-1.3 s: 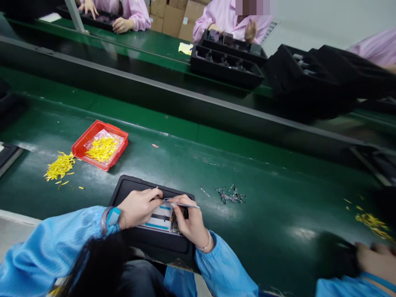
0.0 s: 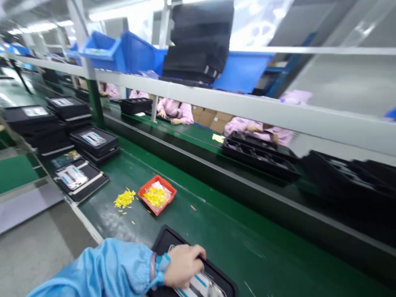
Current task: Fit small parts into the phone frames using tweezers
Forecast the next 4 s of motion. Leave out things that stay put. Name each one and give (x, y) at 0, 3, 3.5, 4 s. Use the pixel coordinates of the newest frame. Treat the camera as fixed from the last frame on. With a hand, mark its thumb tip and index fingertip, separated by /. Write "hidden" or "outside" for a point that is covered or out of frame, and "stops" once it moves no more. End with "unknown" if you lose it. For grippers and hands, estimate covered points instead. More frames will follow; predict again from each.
silver tweezers: hidden hidden (252, 287) (254, 270)
black foam tray: (193, 271) (253, 200) stops
silver phone frame: (197, 283) (253, 194) stops

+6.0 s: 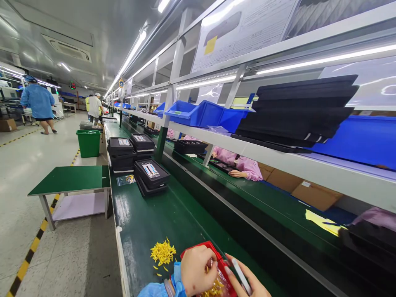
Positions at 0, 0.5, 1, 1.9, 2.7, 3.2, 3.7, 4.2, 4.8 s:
silver tweezers: hidden hidden (251, 288) outside hidden hidden hidden hidden hidden
left hand: (212, 268)/(216, 267) (212, 271)/(220, 271) (202, 258)/(210, 259) outside outside outside outside outside outside

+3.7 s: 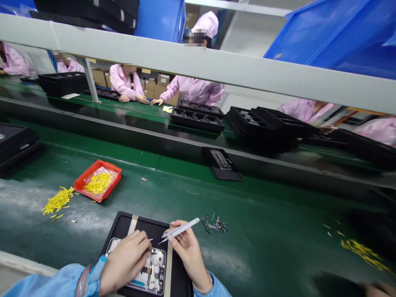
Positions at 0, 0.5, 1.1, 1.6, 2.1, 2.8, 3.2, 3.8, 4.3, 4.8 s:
silver tweezers: (180, 229) (181, 242) (174, 243) (200, 245) (155, 252) (155, 258) (149, 280) (146, 282) (184, 237) (170, 239)
left hand: (145, 249)/(148, 257) (146, 248)/(149, 254) (144, 248)/(148, 256) (121, 236)/(123, 240) (111, 254)/(115, 257) (113, 257)/(120, 257) (110, 263)/(120, 263) (110, 258)/(119, 261) (122, 263)/(131, 265) (130, 271)/(137, 271)
right hand: (169, 237)/(172, 226) (167, 244)/(171, 240) (162, 246)/(164, 247) (190, 243)/(183, 241) (152, 253)/(146, 250) (151, 247)/(146, 251) (150, 254)/(144, 251) (154, 253)/(142, 250) (176, 230)/(166, 243) (156, 240)/(157, 243)

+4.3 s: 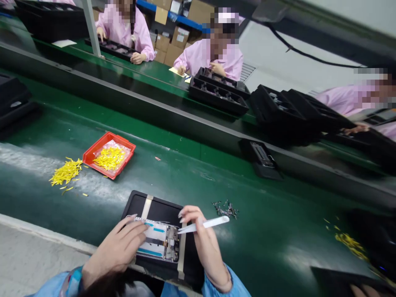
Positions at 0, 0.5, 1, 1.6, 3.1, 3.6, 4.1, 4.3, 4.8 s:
silver tweezers: (204, 224) (185, 222) (186, 227) (189, 239) (188, 231) (182, 235) (183, 236) (184, 233) (186, 230)
left hand: (139, 240)/(146, 240) (146, 247)/(151, 244) (147, 250)/(149, 248) (144, 250)/(151, 248) (146, 249)/(151, 248) (146, 247)/(151, 245) (144, 248)/(150, 245) stops
right hand: (197, 217)/(183, 226) (171, 221)/(172, 223) (170, 224)/(171, 226) (170, 231)/(162, 233) (170, 228)/(173, 230) (168, 228)/(163, 234) (167, 231)/(165, 235) (168, 230)/(168, 232) (167, 228)/(171, 229)

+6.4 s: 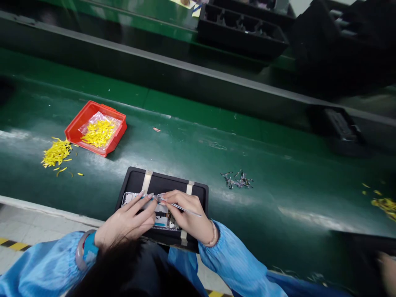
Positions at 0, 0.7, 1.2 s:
silver tweezers: (181, 208) (193, 197) (193, 196)
right hand: (165, 202)/(163, 208) (174, 197)/(178, 198) (173, 194)/(176, 196)

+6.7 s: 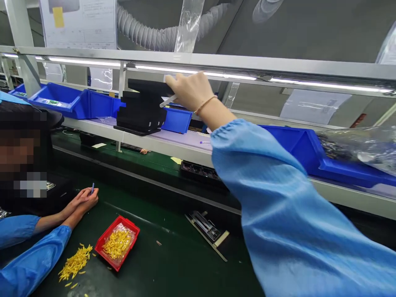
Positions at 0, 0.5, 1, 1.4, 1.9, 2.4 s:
silver tweezers: (168, 101) outside outside outside outside outside
black foam tray: (152, 87) outside outside outside outside outside
silver phone frame: hidden (188, 268) outside outside outside outside
left hand: (88, 193)/(93, 190) outside outside outside outside outside
right hand: (172, 93)/(171, 86) outside outside outside outside outside

